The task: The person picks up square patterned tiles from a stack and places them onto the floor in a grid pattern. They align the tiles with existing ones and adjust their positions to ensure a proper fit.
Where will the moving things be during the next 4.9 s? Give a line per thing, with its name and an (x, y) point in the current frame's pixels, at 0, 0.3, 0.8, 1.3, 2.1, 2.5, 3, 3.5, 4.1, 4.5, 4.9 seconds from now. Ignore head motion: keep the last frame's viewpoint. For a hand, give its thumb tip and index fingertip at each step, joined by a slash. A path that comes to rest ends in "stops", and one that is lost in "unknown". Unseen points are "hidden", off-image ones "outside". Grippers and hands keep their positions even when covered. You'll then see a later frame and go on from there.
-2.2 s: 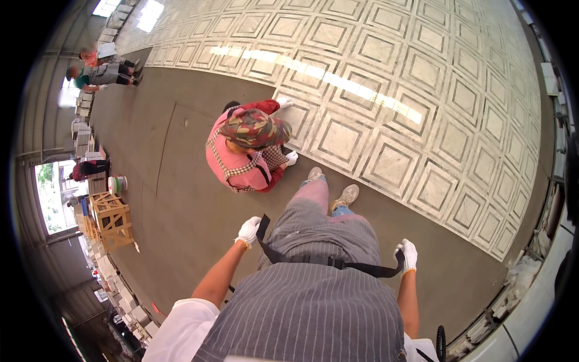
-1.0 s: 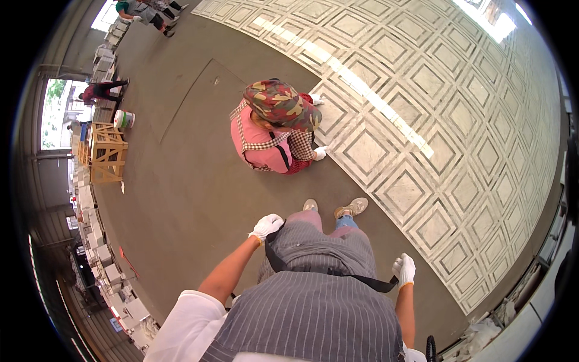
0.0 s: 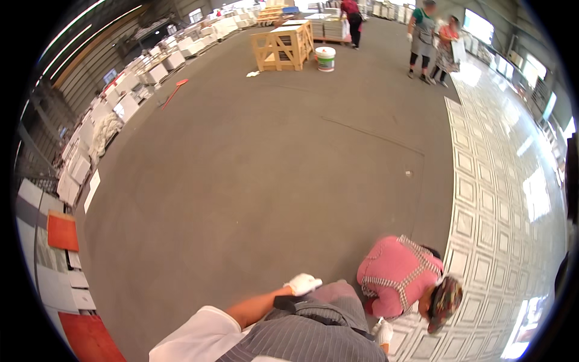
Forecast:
left hand: (320, 280)/(313, 287) (318, 238)/(314, 248) (269, 262)/(268, 264) (293, 131)/(294, 134) (297, 107)/(296, 110) (327, 79)/(325, 83) (360, 57)/(358, 60) (345, 54)/(343, 57) (353, 36)/(352, 38) (351, 40)/(350, 42) (346, 37)/(345, 40)
right hand: (384, 320)/(381, 323) (372, 286)/(372, 287) (375, 198)/(373, 200) (370, 173)/(367, 176) (377, 90)/(376, 92) (384, 97)/(383, 98) (386, 85)/(385, 84) (387, 53)/(387, 54) (387, 59)/(388, 59) (381, 44)/(381, 45) (366, 27)/(365, 29)

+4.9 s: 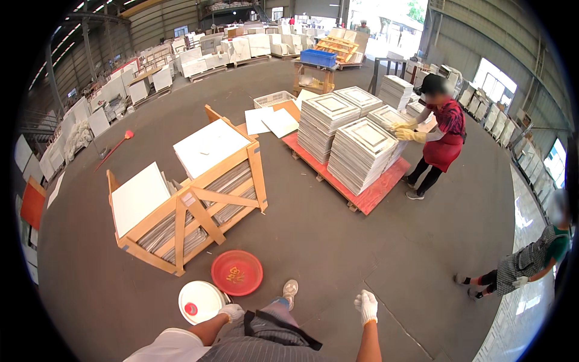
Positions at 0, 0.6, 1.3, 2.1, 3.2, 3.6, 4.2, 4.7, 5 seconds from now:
square marble tile with grey frame pattern: (330, 107) (330, 107) (330, 107) (332, 103) (331, 107) (334, 100) (333, 78) (336, 70) (339, 70)
left hand: (242, 312)/(241, 310) (288, 204)/(286, 207) (285, 168)/(282, 174) (306, 105)/(303, 103) (306, 110)/(301, 112) (311, 99)/(307, 105) (311, 78)/(310, 83) (320, 65)/(321, 70) (325, 64)/(324, 68)
right hand: (364, 294)/(362, 292) (349, 277)/(346, 280) (354, 147)/(352, 150) (336, 127)/(340, 133) (340, 126)/(343, 131) (343, 118)/(344, 125) (346, 94)/(345, 99) (356, 80)/(357, 88) (360, 77)/(359, 85)

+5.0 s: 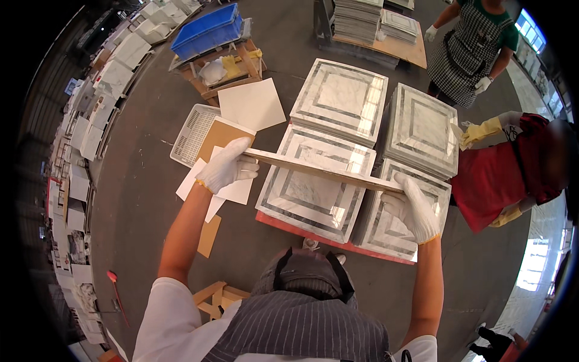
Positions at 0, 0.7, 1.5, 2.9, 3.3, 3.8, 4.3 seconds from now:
square marble tile with grey frame pattern: (321, 172) (337, 148) (325, 163) (300, 164) (312, 178) (332, 194) (332, 179)
white and brown cardboard separator sheet: hidden (336, 170) (334, 179) (202, 177) (201, 169) stops
left hand: (245, 140)/(253, 145) (310, 152)/(305, 116) (305, 172)/(311, 144) (224, 223)/(209, 205) (304, 174)/(294, 148) (300, 177)/(284, 163) (261, 151)/(257, 141)
right hand: (407, 178)/(396, 177) (407, 169)/(416, 160) (392, 180)/(377, 161) (388, 177)/(378, 160) (385, 195)/(376, 178) (408, 201)/(406, 198) (405, 180)/(384, 177)

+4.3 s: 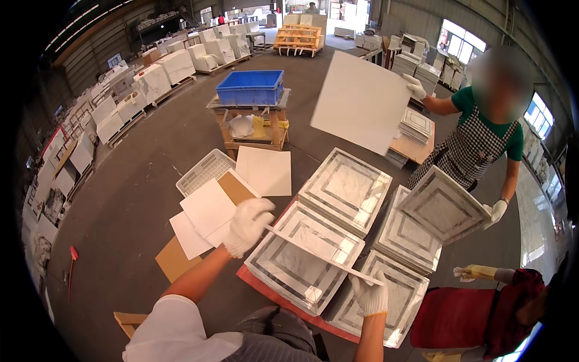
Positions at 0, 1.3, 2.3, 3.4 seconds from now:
square marble tile with grey frame pattern: (321, 255) (298, 284) outside hidden
left hand: (272, 217)/(270, 208) (261, 242)/(267, 243) outside outside
right hand: (383, 267)/(365, 262) (335, 305)/(331, 312) outside unknown

